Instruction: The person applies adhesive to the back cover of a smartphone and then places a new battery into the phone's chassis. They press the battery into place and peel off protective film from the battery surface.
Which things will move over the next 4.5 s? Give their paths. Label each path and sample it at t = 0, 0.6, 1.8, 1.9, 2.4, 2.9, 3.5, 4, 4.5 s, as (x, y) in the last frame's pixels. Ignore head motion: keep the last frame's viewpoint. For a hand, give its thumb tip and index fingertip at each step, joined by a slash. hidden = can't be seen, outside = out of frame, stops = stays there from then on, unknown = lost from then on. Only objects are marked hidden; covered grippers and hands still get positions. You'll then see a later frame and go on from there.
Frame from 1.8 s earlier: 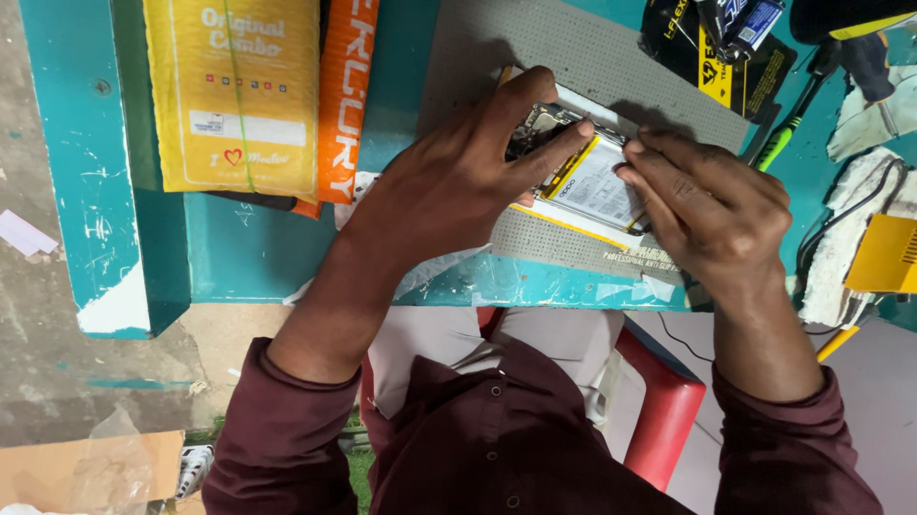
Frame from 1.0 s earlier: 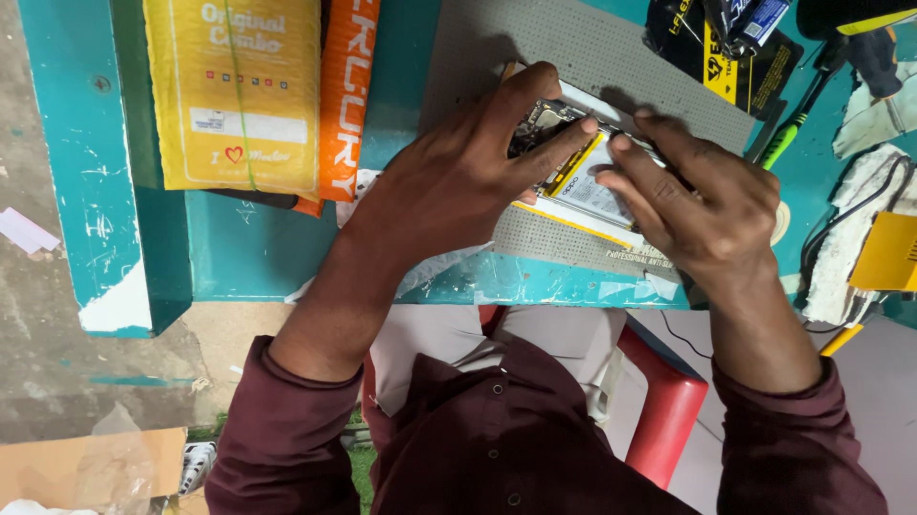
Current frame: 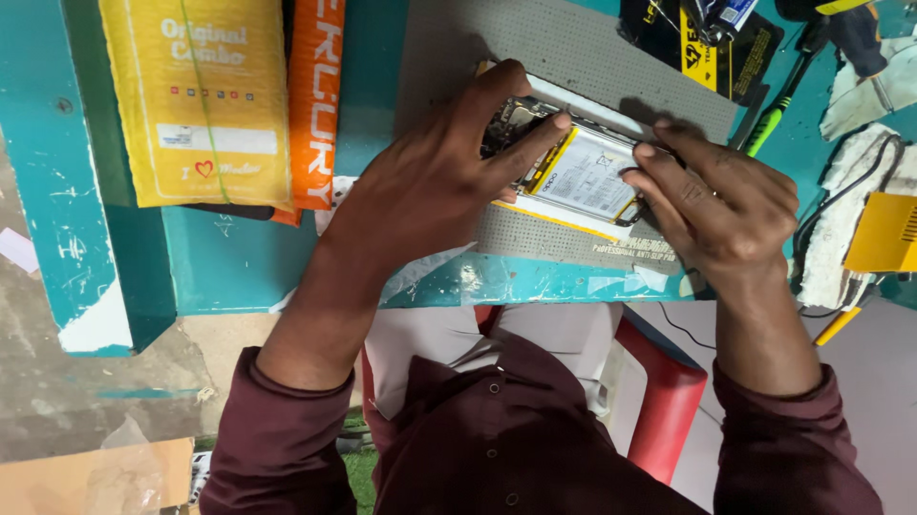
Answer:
smartphone with exposed battery: (567, 160) (574, 159) (584, 159) (584, 157) (580, 157) (582, 153) (664, 301) outside (542, 452)
left hand: (495, 161)/(567, 119) (514, 187)/(572, 122) (515, 189)/(573, 122) (516, 188)/(573, 121) (510, 175)/(575, 119) (517, 187)/(564, 107) (559, 450)/(735, 281) outside (545, 448)/(548, 430)
right hand: (624, 165)/(644, 143) (644, 185)/(673, 158) (588, 224)/(643, 147) (583, 222)/(637, 144) (562, 216)/(614, 134) (575, 222)/(613, 130) (652, 359)/(734, 276) outside/(644, 416) (592, 485)/(506, 406)

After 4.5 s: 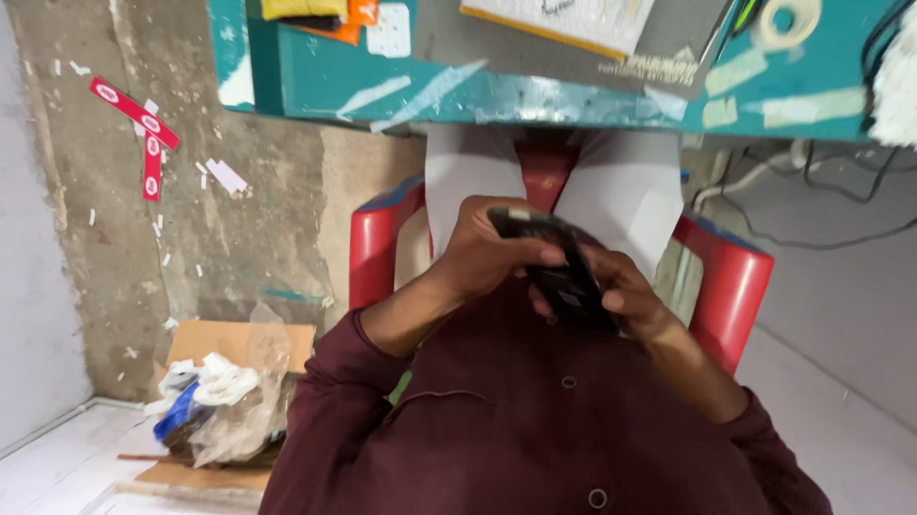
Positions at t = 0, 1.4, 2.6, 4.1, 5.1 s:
smartphone with exposed battery: (562, 272) (579, 240) (580, 249) (552, 242) (551, 241)
left hand: (556, 250)/(561, 238) (525, 220)/(528, 252) (528, 225)/(533, 259) (533, 226)/(546, 253) (534, 228)/(548, 256)
right hand: (615, 299)/(538, 254) (576, 298)/(568, 254) (580, 306)/(564, 261) stops

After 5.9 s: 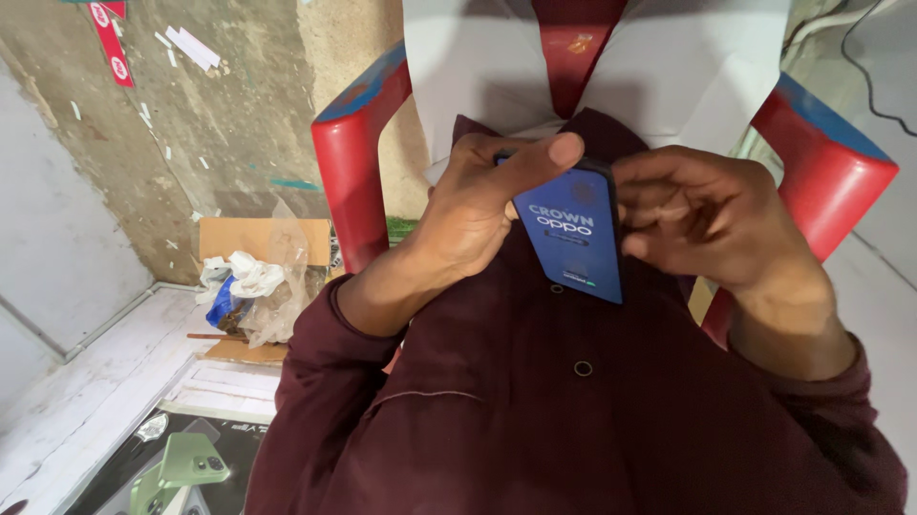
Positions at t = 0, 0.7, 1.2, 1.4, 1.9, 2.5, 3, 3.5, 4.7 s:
smartphone with exposed battery: (569, 229) (613, 51) outside outside outside outside outside stops
left hand: (558, 143)/(560, 195) outside unknown
right hand: (637, 242)/(618, 176) (739, 73)/(590, 36) outside outside outside outside (732, 153)/(756, 129) (717, 203)/(709, 205) (728, 232)/(716, 213)

